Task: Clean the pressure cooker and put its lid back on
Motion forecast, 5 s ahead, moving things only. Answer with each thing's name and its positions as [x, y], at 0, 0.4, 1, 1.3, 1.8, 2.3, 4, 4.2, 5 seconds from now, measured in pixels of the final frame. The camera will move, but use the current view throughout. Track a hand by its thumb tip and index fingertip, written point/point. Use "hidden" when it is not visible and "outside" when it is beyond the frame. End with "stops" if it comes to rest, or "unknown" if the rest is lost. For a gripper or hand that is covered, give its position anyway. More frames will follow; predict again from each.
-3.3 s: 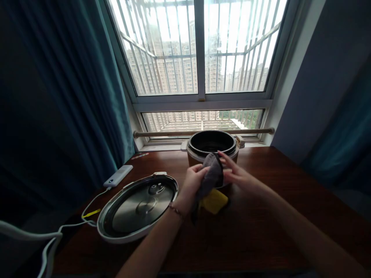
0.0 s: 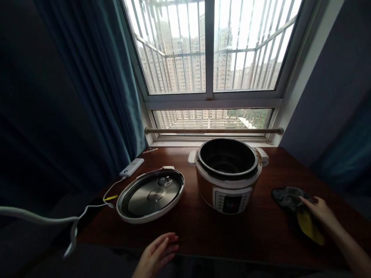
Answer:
round pressure cooker lid: [152, 195] [152, 195] [152, 195] [152, 195] [151, 195] [152, 196] hidden [150, 165] [223, 149]
right hand: [300, 199]/[304, 199] [279, 167]/[285, 159] [274, 152]/[269, 154] [281, 176]/[274, 170] [174, 202]/[174, 208] [168, 204]/[172, 203] [188, 205]/[165, 217] [197, 216]/[174, 233] unknown

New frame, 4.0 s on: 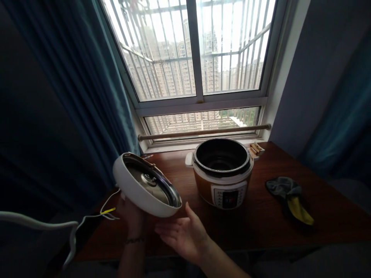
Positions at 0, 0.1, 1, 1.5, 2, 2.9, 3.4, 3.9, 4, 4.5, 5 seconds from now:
round pressure cooker lid: hidden [148, 171] [218, 149] [223, 153] stops
right hand: [189, 205]/[167, 219] [198, 214]/[178, 233] unknown

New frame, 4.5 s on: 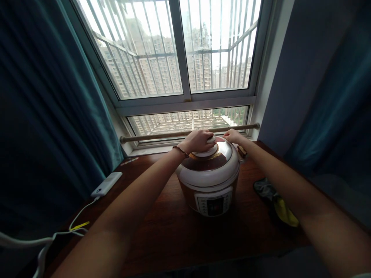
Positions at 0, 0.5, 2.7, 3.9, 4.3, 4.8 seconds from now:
right hand: [223, 138]/[224, 140] [225, 138]/[224, 140] [211, 133]/[213, 137] [212, 134]/[215, 137] [240, 142]/[239, 139] [246, 147]/[240, 147]

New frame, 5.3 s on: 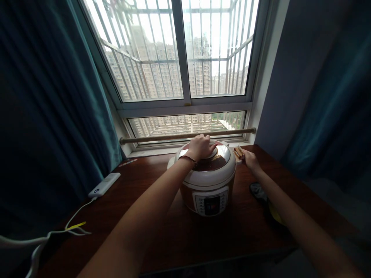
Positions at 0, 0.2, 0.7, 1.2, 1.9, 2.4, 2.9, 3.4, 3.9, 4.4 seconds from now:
gray and yellow cleaning cloth: [267, 204] [267, 204] [267, 204] [267, 204] [267, 204] [267, 204] [267, 204] [267, 204] [269, 201] [250, 227]
left hand: [218, 146]/[208, 142] [218, 146]/[208, 141] [208, 141]/[204, 131] [170, 162]/[172, 155] unknown
right hand: [243, 150]/[236, 150] [243, 149]/[237, 150] [240, 149]/[236, 146] [237, 147]/[233, 146] [233, 152]/[233, 153] [233, 152]/[234, 154] unknown

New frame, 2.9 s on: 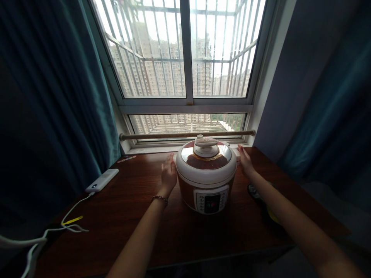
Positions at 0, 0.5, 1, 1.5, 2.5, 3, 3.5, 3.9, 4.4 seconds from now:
gray and yellow cleaning cloth: [264, 204] [264, 204] [267, 201] [250, 224] [278, 219] [284, 236] [267, 227] [267, 230] [254, 210]
left hand: [173, 162]/[174, 153] [173, 162]/[174, 153] [174, 162]/[174, 153] [233, 241]/[231, 230] [269, 241]/[263, 232] [279, 255]/[284, 256] [269, 259]/[280, 264] [272, 259]/[287, 270] [266, 246]/[261, 221]

